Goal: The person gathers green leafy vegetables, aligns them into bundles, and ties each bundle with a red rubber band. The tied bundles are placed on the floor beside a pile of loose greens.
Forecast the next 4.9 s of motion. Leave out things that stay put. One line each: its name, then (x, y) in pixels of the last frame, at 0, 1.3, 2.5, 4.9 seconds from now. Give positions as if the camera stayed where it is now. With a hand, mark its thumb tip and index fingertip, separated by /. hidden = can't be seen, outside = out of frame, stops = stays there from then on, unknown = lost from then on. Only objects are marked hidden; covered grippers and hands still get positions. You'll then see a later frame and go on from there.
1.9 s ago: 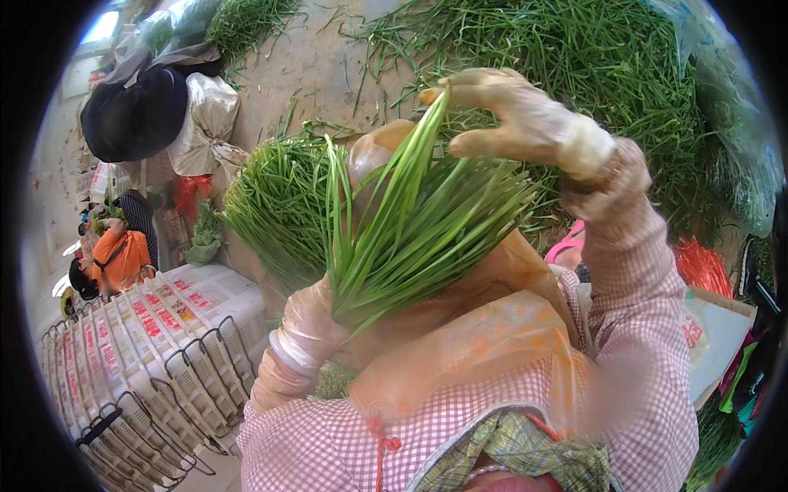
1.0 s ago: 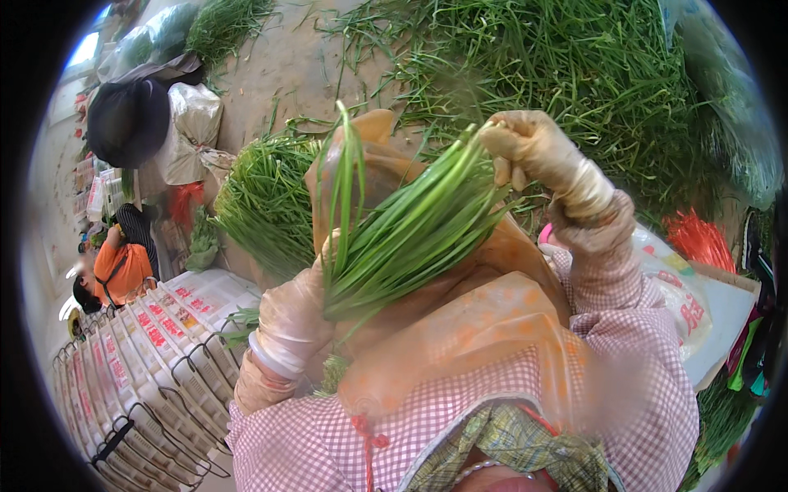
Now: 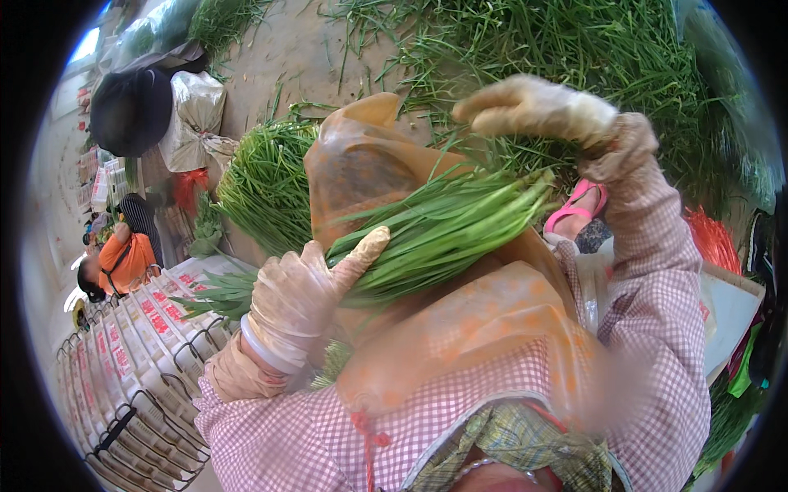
bunch of green garlic chives: (419, 240) (392, 201) (396, 207) hidden
left hand: (319, 276)/(387, 233) (325, 266)/(320, 234) (322, 268)/(328, 241) unknown
right hand: (483, 128)/(467, 109) (593, 15)/(559, 16) (487, 119)/(492, 109) (531, 130)/(532, 136)

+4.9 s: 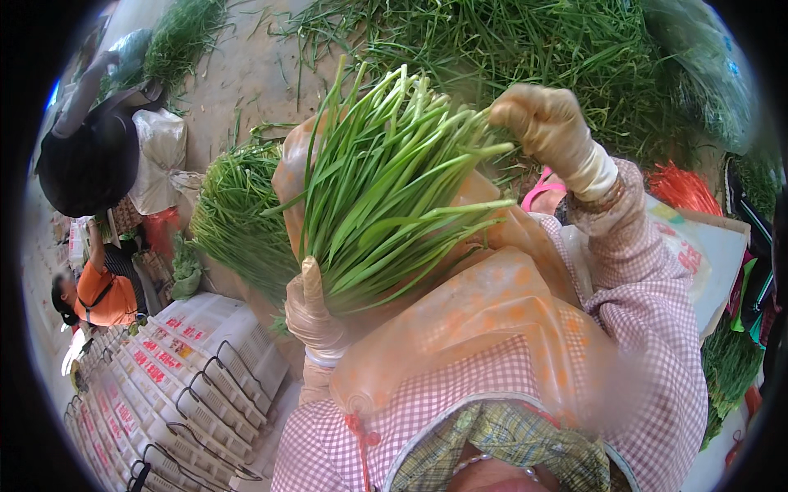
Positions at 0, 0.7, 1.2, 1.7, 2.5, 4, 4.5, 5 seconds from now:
right hand: (498, 110)/(499, 116) (477, 90)/(484, 96) (448, 128)/(444, 108) (455, 90)/(454, 84) (382, 102)/(367, 101) (544, 4)/(540, 7) (441, 128)/(450, 122) (547, 121)/(533, 122)

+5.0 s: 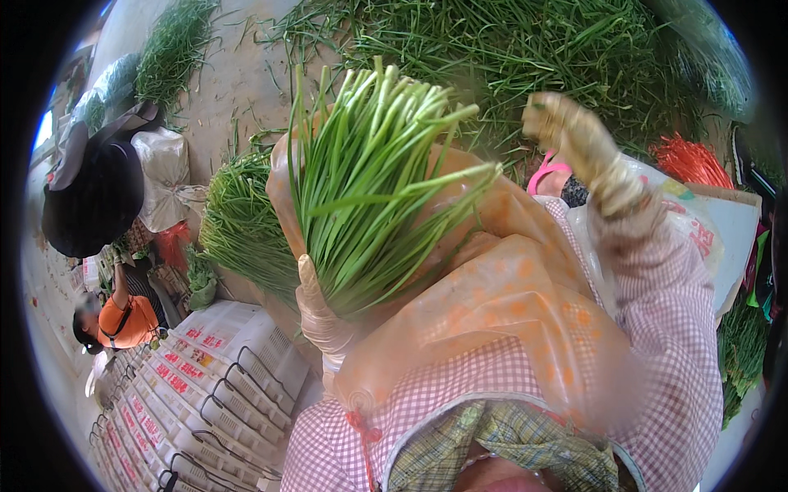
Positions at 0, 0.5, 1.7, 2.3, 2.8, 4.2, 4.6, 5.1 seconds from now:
bunch of green garlic chives: (363, 203) (364, 217) (362, 212) (378, 242) (399, 229) (428, 261) (456, 224) (467, 186)
left hand: (352, 275)/(303, 258) (361, 280)/(306, 264) (373, 285)/(307, 267) (379, 389)/(349, 320) (439, 221)/(389, 104) (466, 251)/(481, 186) (474, 252)/(491, 198) (483, 219)/(498, 166)
right hand: (543, 101)/(529, 103) (481, 182)/(472, 158) (585, 51)/(551, 51) (448, 140)/(396, 136) (435, 136)/(385, 113) (427, 175)/(416, 143) (527, 60)/(526, 57) (551, 23)/(550, 30)

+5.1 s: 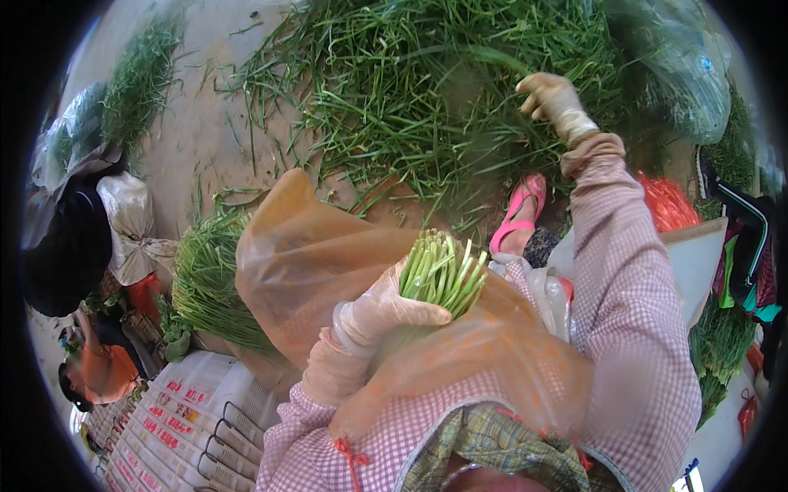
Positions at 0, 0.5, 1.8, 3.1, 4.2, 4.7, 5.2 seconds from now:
bunch of green garlic chives: (433, 285) (424, 345) (447, 290) (450, 327) (438, 339) (520, 383) (743, 407)
single chive stalk: (480, 54) (380, 360) hidden hidden hidden hidden hidden
red tying string: hidden hidden hidden (705, 384) (655, 327) stops
left hand: (450, 323)/(462, 257) (435, 332)/(458, 265) (457, 311)/(461, 257) (461, 331)/(473, 277) (451, 354)/(472, 277) (512, 413)/(540, 330) (491, 269)/(497, 221)
right hand: (520, 79)/(517, 85) (431, 304)/(437, 292) (578, 181)/(577, 173) (740, 410)/(728, 408) (465, 346)/(451, 217) (537, 363)/(563, 292) (694, 378)/(702, 363)

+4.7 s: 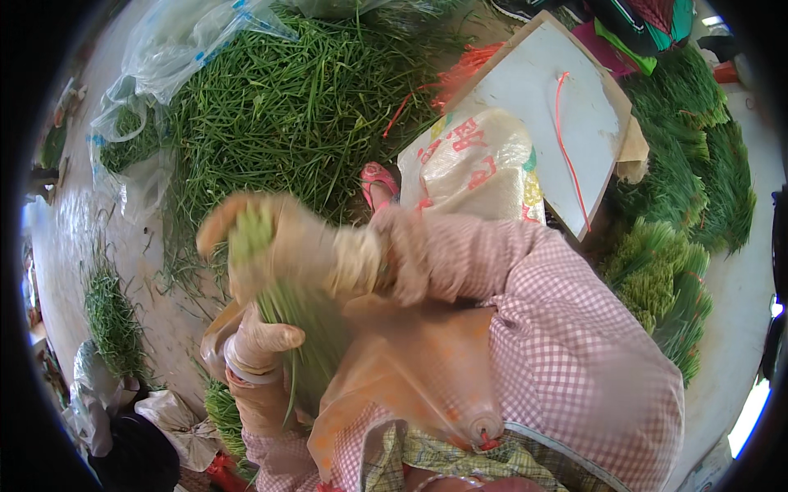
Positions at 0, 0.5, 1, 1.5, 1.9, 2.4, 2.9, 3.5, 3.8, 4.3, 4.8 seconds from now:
bunch of green garlic chives: (295, 314) (696, 60) hidden hidden hidden hidden hidden hidden hidden hidden hidden
bunch of green garlic chives: hidden hidden hidden hidden (265, 442) (257, 432) (262, 446) (243, 444) (245, 432) (250, 434) (267, 435)
left hand: (308, 340)/(326, 269) (303, 262)/(297, 232) (195, 375)/(183, 369) (300, 402)/(295, 403) (265, 450)/(267, 471) (255, 430)/(245, 451) (260, 449)/(252, 461) (240, 428)/(242, 451) (251, 432)/(236, 450) (269, 419)/(245, 445) (273, 417)/(257, 439)
right hand: (238, 288)/(215, 245) (605, 128)/(587, 107) (528, 83)/(527, 68) (244, 97)/(228, 90) (274, 402)/(282, 398) (268, 388)/(273, 379) (225, 442)/(220, 440) (249, 456)/(213, 435) (233, 434)/(224, 426) (246, 453)/(231, 440) (265, 453)/(252, 455)

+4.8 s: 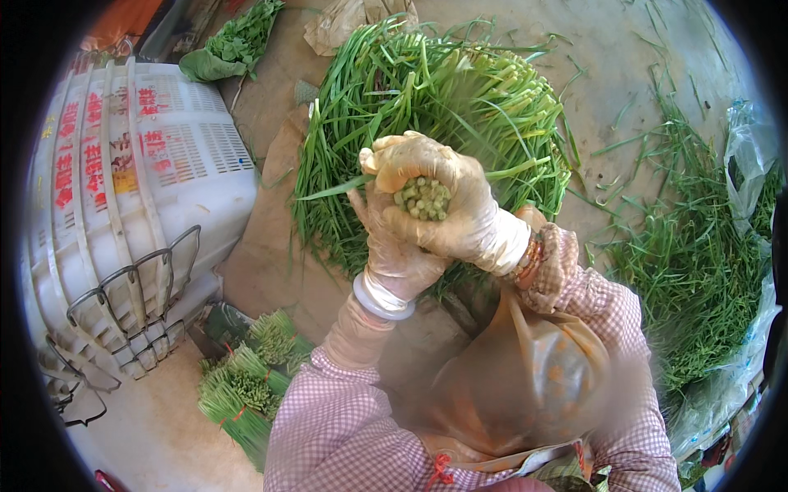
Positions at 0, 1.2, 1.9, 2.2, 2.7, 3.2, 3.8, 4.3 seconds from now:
bunch of green garlic chives: (422, 203) (434, 199) (432, 216) (434, 212) (437, 205) (418, 227) (418, 249) (405, 291)
left hand: (462, 237)/(409, 163) (244, 184)/(243, 167) (276, 147)/(284, 145) (301, 143)/(295, 144) (393, 174)/(392, 157) (428, 154)/(392, 58) (500, 184)/(531, 130) (507, 220)/(503, 210)
right hand: (390, 213)/(390, 171) (425, 179)/(413, 119) (417, 202)/(414, 173) (420, 198)/(419, 169) (408, 204)/(405, 175) (406, 220)/(400, 200) (418, 265)/(406, 247) (411, 303)/(394, 290)

